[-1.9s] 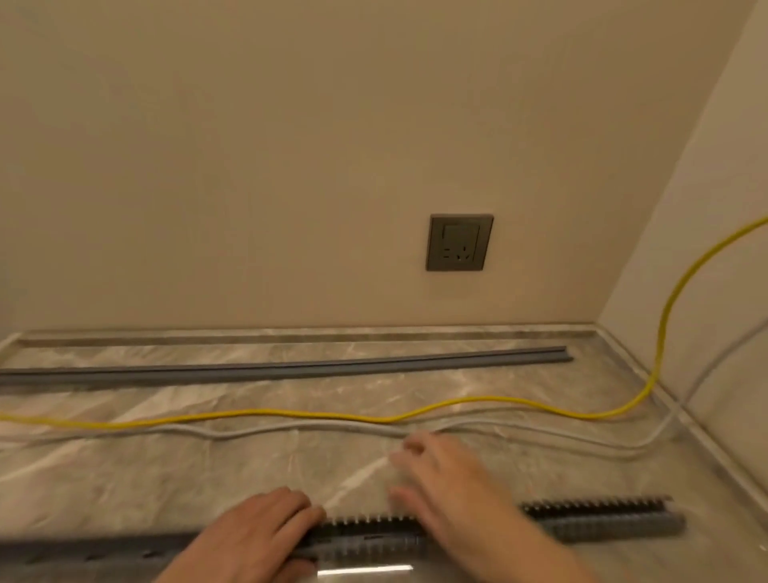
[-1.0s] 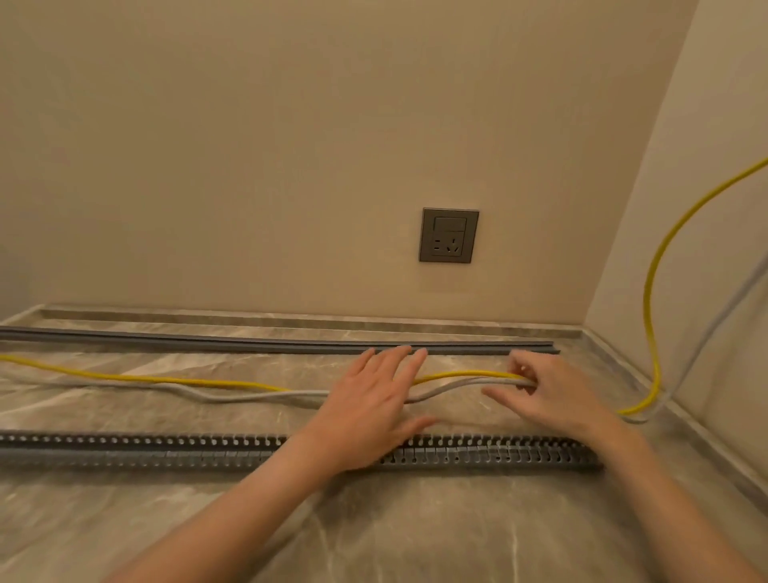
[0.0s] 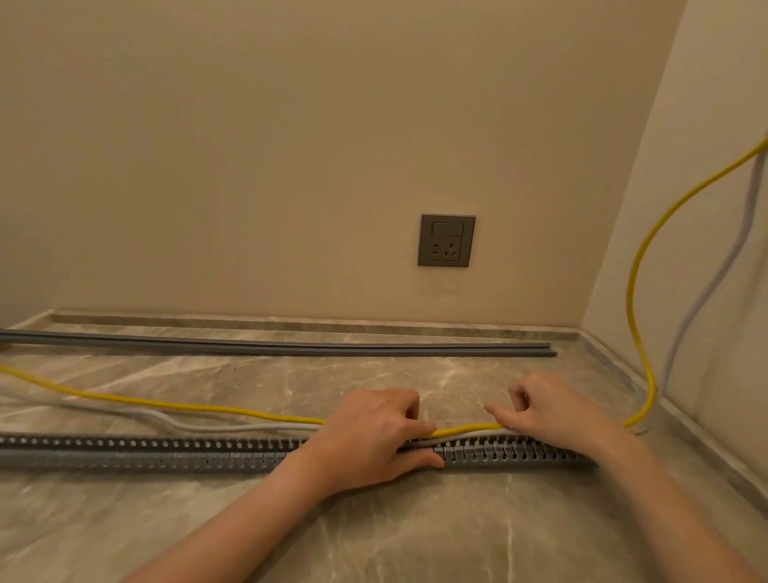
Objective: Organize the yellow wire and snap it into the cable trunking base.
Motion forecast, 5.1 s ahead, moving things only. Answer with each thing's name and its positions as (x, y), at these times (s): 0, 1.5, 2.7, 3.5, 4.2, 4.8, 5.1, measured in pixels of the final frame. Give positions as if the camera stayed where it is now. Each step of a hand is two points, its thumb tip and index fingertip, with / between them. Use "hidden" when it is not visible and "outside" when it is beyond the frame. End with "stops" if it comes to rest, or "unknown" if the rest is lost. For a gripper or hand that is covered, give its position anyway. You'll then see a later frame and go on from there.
yellow and grey wire pair: (450, 432) (474, 441) (389, 427) (242, 412) (223, 403) (222, 424) (221, 437)
grey slotted trunking base: (252, 454) (252, 454) (252, 454) (252, 454) (252, 454) (202, 439) (200, 442)
left hand: (448, 452)/(431, 433) (443, 448)/(458, 432) (388, 374)/(397, 372) (200, 392)/(184, 405) (179, 372)/(149, 412) (182, 402)/(164, 386) (172, 429)/(153, 430)
right hand: (482, 404)/(519, 419) (566, 411)/(566, 405) (459, 382)/(446, 374) (269, 403)/(289, 401) (255, 410)/(276, 414) (241, 449)/(253, 424) (247, 444)/(245, 405)

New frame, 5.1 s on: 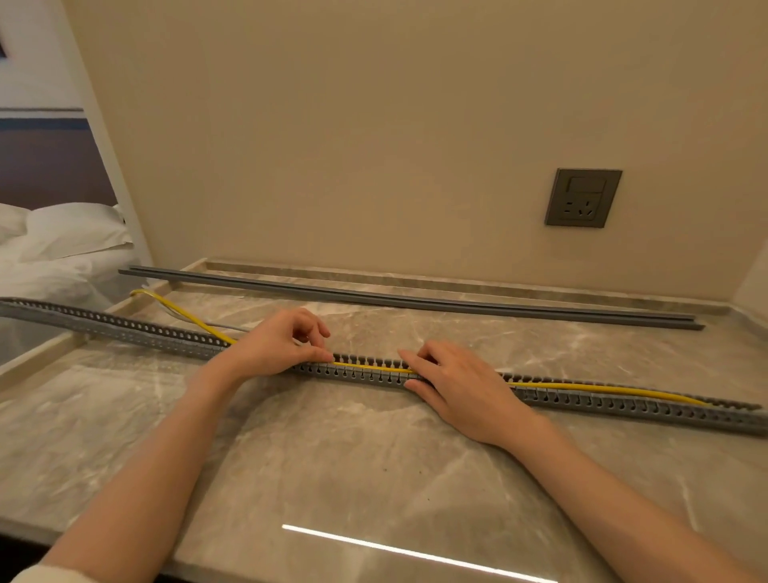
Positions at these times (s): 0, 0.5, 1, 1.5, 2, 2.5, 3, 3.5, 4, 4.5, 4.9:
yellow and grey wire pair: (378, 369) (336, 365) (312, 354) (255, 344) (236, 337) (228, 340) (172, 329) (166, 326) (169, 326) (159, 323) (161, 327)
grey slotted trunking base: (360, 371) (356, 371) (345, 371) (322, 362) (252, 361) (252, 361) (209, 350) (212, 352) (195, 347) (181, 346) (189, 340)
left hand: (331, 359)/(321, 357) (310, 368)/(301, 347) (211, 358)/(213, 329) (208, 357)/(199, 329) (201, 338)/(199, 330) (187, 326)/(189, 326) (160, 313)/(159, 296) (147, 290)/(154, 300) (138, 292)/(120, 303) (97, 288)/(118, 298) (112, 296)/(99, 298)
right hand: (405, 377)/(396, 344) (410, 383)/(398, 377) (404, 378)/(406, 379) (267, 350)/(276, 325) (249, 334)/(251, 343) (268, 339)/(255, 344) (175, 352)/(192, 323) (167, 336)/(181, 343) (165, 335)/(174, 335) stops

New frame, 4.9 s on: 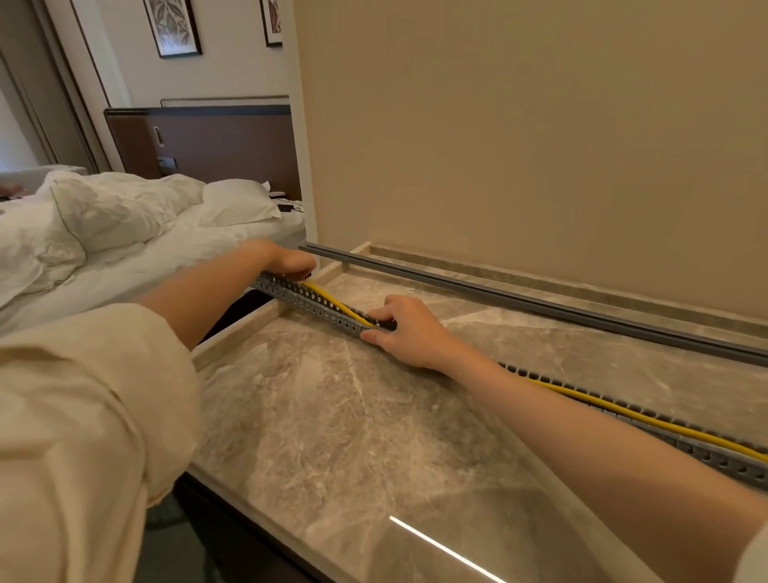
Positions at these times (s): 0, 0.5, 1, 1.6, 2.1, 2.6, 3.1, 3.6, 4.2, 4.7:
yellow and grey wire pair: (348, 313) (353, 305) (329, 307) (324, 309) (324, 308) (320, 305) (313, 304) (517, 373) outside outside
grey slotted trunking base: (502, 371) (510, 375) (510, 380) (512, 379) (507, 377) (507, 380) (505, 379) (503, 377) (754, 479) (754, 479)
left hand: (302, 273)/(295, 275) (305, 223)/(288, 242) (278, 246)/(243, 253) (263, 248)/(232, 263) (273, 239)/(239, 258) (272, 256)/(243, 272) (290, 276)/(282, 294) (287, 295)/(292, 295) (311, 285)/(313, 295) (376, 279)/(375, 275)
right hand: (360, 326)/(358, 321) (360, 333)/(378, 345) (360, 334)/(361, 333) (359, 334)/(359, 332) (359, 333)/(360, 334) (359, 335)/(339, 298) (359, 332)/(339, 305) (360, 334)/(340, 305) (366, 342)/(362, 292) (496, 370)/(492, 323)

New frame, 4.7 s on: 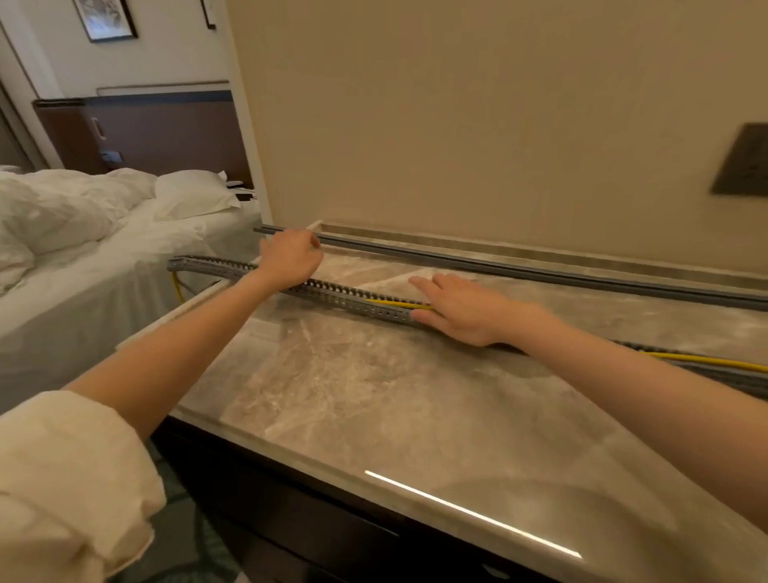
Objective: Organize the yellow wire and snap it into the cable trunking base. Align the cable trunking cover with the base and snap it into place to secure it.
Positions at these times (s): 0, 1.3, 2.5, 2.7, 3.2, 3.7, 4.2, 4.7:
yellow and grey wire pair: (396, 304) (396, 304) (396, 304) (396, 304) (396, 304) (396, 304) outside outside
long grey trunking cover: (498, 269) (496, 271) (499, 272) (507, 274) (485, 310) (501, 318) (507, 320) (521, 317)
left hand: (318, 249)/(318, 246) (581, 284)/(573, 279) (566, 284)/(537, 288) (646, 303)/(608, 295) (665, 344)/(617, 326) outside outside outside
right hand: (413, 310)/(412, 275) outside/(760, 321) outside outside outside outside outside outside

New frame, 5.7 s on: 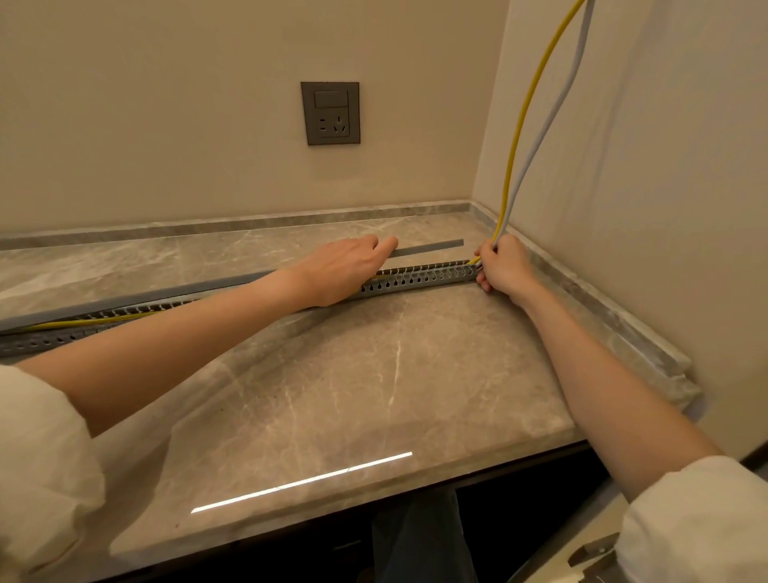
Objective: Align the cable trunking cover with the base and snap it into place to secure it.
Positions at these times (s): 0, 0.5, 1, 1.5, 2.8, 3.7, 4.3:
grey slotted trunking base: (126, 319) (126, 319) (126, 319) (126, 319) (85, 330) (117, 327) (185, 317)
long grey trunking cover: (174, 292) (182, 299) (183, 303) (179, 304) (103, 304) (121, 305) (184, 296)
left hand: (361, 262)/(380, 253) (396, 265)/(403, 253) (401, 284)/(409, 260) (399, 282)/(406, 260) (275, 289)/(243, 284) (317, 300)/(287, 283) (422, 272)/(399, 271)
right hand: (487, 242)/(474, 258) (494, 245)/(478, 257) (490, 242)/(481, 256) (435, 277)/(435, 269) (434, 276)/(437, 269) (441, 281)/(436, 257) (457, 247)/(436, 261)

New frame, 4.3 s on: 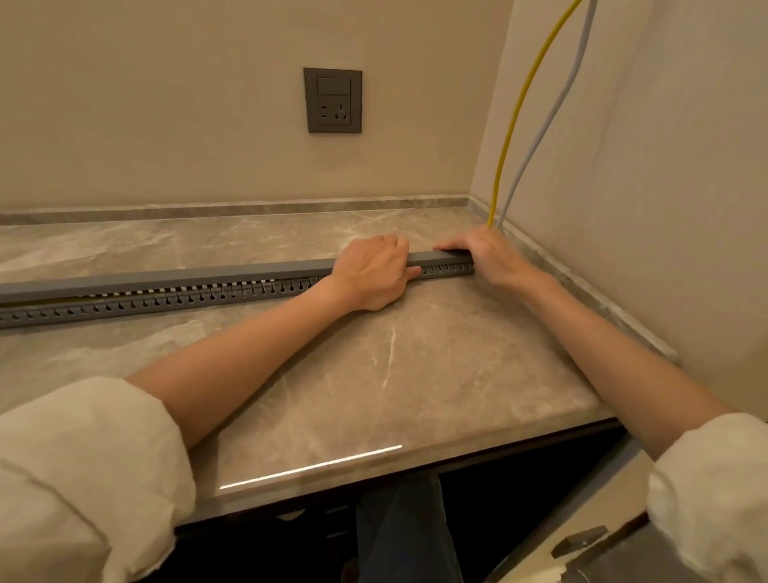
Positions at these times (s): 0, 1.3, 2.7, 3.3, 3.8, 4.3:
grey slotted trunking base: (180, 298) (205, 298) (205, 298) (167, 287) (99, 300) (87, 300)
long grey trunking cover: (180, 276) (201, 273) (201, 275) (184, 272) (108, 277) (78, 278)
left hand: (419, 262)/(396, 260) (436, 260)/(402, 258) (415, 277)/(393, 264) (399, 267)/(393, 262) (324, 287)/(277, 269) (302, 287)/(255, 270)
right hand: (454, 238)/(433, 253) (449, 245)/(448, 267) (433, 243)/(444, 254) (432, 241)/(447, 257) (425, 238)/(443, 260) (321, 234)/(338, 255)

